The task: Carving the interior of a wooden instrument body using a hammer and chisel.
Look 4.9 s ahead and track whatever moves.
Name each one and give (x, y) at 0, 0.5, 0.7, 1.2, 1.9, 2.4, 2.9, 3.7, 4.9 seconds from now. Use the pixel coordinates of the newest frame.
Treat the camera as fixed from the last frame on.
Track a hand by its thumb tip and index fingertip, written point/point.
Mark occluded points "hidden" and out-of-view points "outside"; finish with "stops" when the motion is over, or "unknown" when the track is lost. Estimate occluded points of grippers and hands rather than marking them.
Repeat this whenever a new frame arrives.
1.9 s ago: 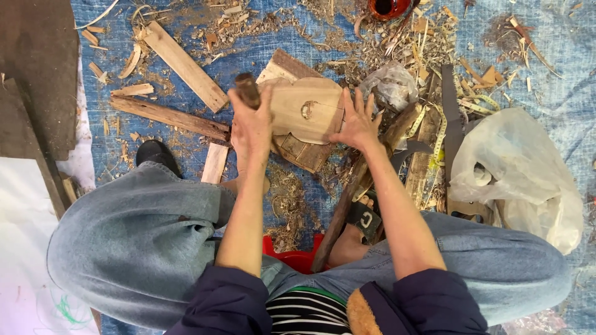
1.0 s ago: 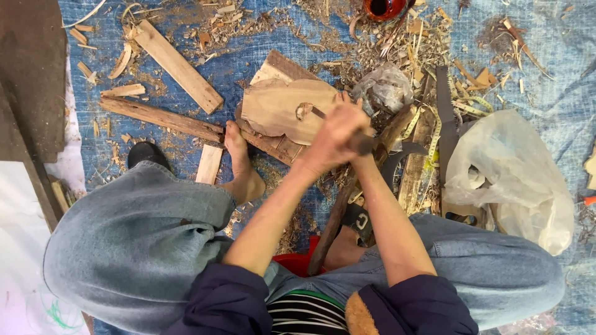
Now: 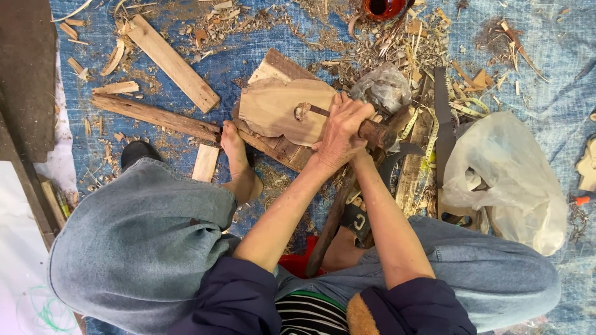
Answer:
flat lobed wooden instrument body with a hole: (288, 111) (286, 108) (290, 109) (285, 104) (277, 125) stops
long chisel with a dark wooden handle: (347, 124) (344, 107) (341, 101) (339, 102) (340, 104) (334, 104) (339, 98) (335, 97) (348, 107)
claw hammer with a long wooden handle: (338, 206) (338, 206) (338, 206) (338, 206) (350, 204) (407, 217) (428, 212) (414, 203) (505, 198)
left hand: (386, 117)/(368, 122) (376, 101)/(369, 104) (369, 96)/(361, 98) (372, 98)/(363, 101) (367, 95)/(361, 101) (363, 98)/(354, 100) (370, 89)/(356, 96) (369, 88)/(353, 92) (385, 91)/(371, 96)
right hand: (364, 183)/(392, 151) (374, 185)/(401, 160) (339, 141)/(364, 114) (323, 123)/(342, 99) (351, 172)/(358, 171) (387, 173)/(401, 168) (415, 186)/(474, 168) (426, 173)/(416, 166) (585, 175)/(589, 183)

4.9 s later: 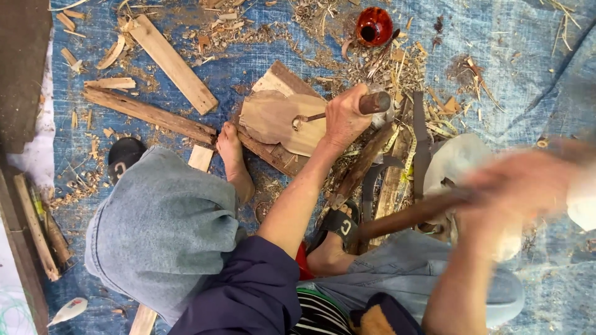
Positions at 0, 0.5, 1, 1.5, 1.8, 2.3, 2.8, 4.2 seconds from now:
claw hammer with a long wooden handle: (484, 191) (495, 194) (450, 183) (475, 187) (436, 183) (422, 189) (484, 188) (511, 209)
left hand: (378, 98)/(366, 101) (377, 101)/(367, 102) (381, 101)/(370, 95) (373, 98)/(361, 108) (372, 96)/(363, 106) (366, 105)/(361, 106) (365, 94)/(355, 99) (373, 96)/(360, 99)
right hand: (539, 175)/(543, 181) (536, 170)/(513, 170) (478, 163)/(467, 167) (509, 151)/(496, 145) (444, 159)/(435, 153) (423, 161)/(413, 157) (477, 176)/(478, 174) (538, 170)/(509, 198)

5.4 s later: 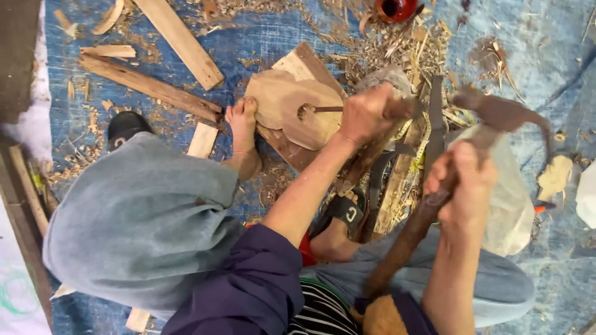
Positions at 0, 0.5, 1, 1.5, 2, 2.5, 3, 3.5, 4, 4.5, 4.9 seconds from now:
long chisel with a dark wooden handle: (363, 109) (353, 150) (367, 118) (364, 113) (360, 111) (358, 109) (357, 108) (352, 110) stops
claw hammer with a long wooden handle: (447, 181) (451, 215) (449, 216) (454, 190) (488, 201) (520, 216) (518, 208) (511, 209) (544, 224) (532, 208) (428, 178)
left hand: (413, 107)/(387, 105) (384, 153)/(378, 158) (397, 113)/(395, 112) (393, 109)/(386, 110) (400, 103)/(380, 103) (393, 98)/(379, 99) (381, 98)/(378, 101) (381, 97)/(373, 105) (376, 95)/(368, 96) (379, 87)/(368, 96) (380, 99)/(372, 99)
right hand: (463, 147)/(456, 151) (480, 181)/(467, 184) (488, 182)/(466, 181) (467, 161)/(455, 164) (520, 167)/(513, 163) (595, 181)/(574, 176) (589, 181)/(551, 178) (550, 185)/(544, 172) outside outside/(583, 184) (461, 134)/(442, 142)

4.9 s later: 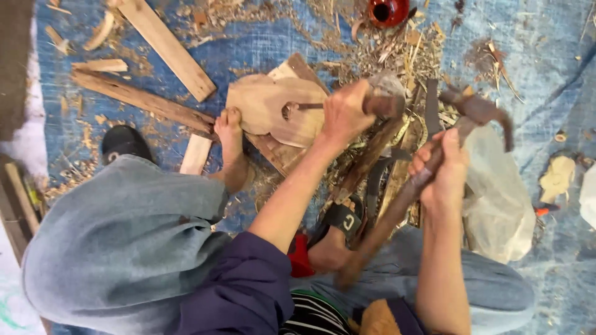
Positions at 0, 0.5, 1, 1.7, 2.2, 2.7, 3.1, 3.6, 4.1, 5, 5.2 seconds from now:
flat lobed wooden instrument body with a hole: (277, 110) (277, 110) (277, 110) (277, 110) (295, 106) (363, 132) (488, 180) outside hidden hidden (459, 149)
long chisel with a dark wooden handle: (347, 106) (348, 126) (339, 141) (329, 151) (365, 132) (397, 123) (443, 128) (494, 146) (511, 161) (498, 157) (500, 164)
claw hammer with a long wooden handle: (424, 177) (370, 199) (356, 200) (353, 216) stops
left hand: (375, 98)/(367, 98) (366, 130)/(367, 131) (354, 153)/(361, 153) (335, 179)/(354, 148) (249, 93)/(237, 82) (263, 84)/(264, 87) (256, 67)/(258, 71) (269, 71)/(271, 74) (270, 79)/(271, 77) (265, 77)/(275, 73) (261, 98)/(307, 84)
right hand: (457, 131)/(438, 140) (383, 155)/(380, 162) (372, 175)/(377, 174) (346, 173)/(343, 162) (356, 158)/(360, 143) (370, 127)/(374, 128) (406, 146)/(410, 142) (437, 162)/(444, 155) (446, 166)/(454, 165) (442, 160)/(452, 159) (448, 159)/(454, 162)

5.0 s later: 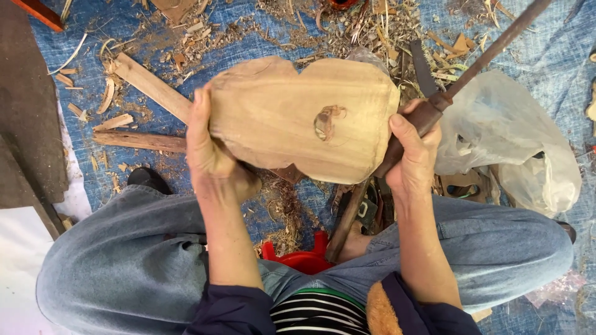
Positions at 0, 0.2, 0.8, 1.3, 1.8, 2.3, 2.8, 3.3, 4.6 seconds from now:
flat lobed wooden instrument body with a hole: (302, 119) (316, 100) (311, 85) (306, 87) (316, 84) (328, 69) (336, 61) (330, 62) (283, 60)
long chisel with a dark wooden handle: (451, 93) (460, 99) (446, 90) (445, 98) (450, 97) (466, 105) (459, 100) (454, 109) (429, 100)
left hand: (199, 94)/(215, 88) (215, 113)/(261, 87) (317, 140)/(304, 111) (312, 140)/(301, 119) (303, 138)/(301, 119) (354, 151)/(340, 129) (371, 167)/(343, 131) (361, 159)/(337, 129) (337, 137)/(318, 113)
right hand: (392, 115)/(409, 111) (403, 113)/(416, 113) (396, 115)/(407, 104) (385, 125)/(398, 117) (386, 117)/(403, 107) (397, 117)/(420, 106) (392, 133)/(410, 116) (382, 135)/(406, 111) (365, 126)/(380, 107)

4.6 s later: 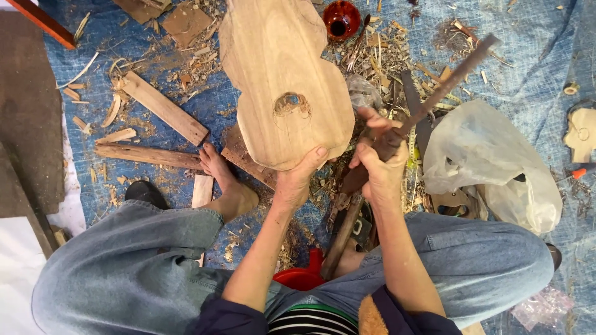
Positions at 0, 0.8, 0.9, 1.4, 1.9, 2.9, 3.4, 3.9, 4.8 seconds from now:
flat lobed wooden instrument body with a hole: (284, 82) (304, 83) (313, 85) (337, 79) (340, 82) (338, 83) (336, 82) (311, 93) (274, 112)
long chisel with a dark wooden handle: (414, 119) (407, 115) (405, 120) (431, 119) (434, 120) (433, 120) (428, 122) (412, 113) (367, 111)
left hand: (333, 152)/(314, 130) (341, 168)/(329, 144) (353, 171)/(340, 144) (287, 143)/(287, 119) (288, 146)/(284, 122) (288, 146)/(284, 121) (282, 145)/(282, 124) (276, 136)/(275, 115) (242, 122)/(241, 123)
right hand: (358, 141)/(371, 125) (363, 145)/(369, 122) (360, 148)/(370, 130) (378, 146)/(388, 132) (377, 150)/(387, 135) (376, 151)/(393, 133) (374, 149)/(388, 135) (364, 150)/(377, 131) (331, 136)/(344, 125)

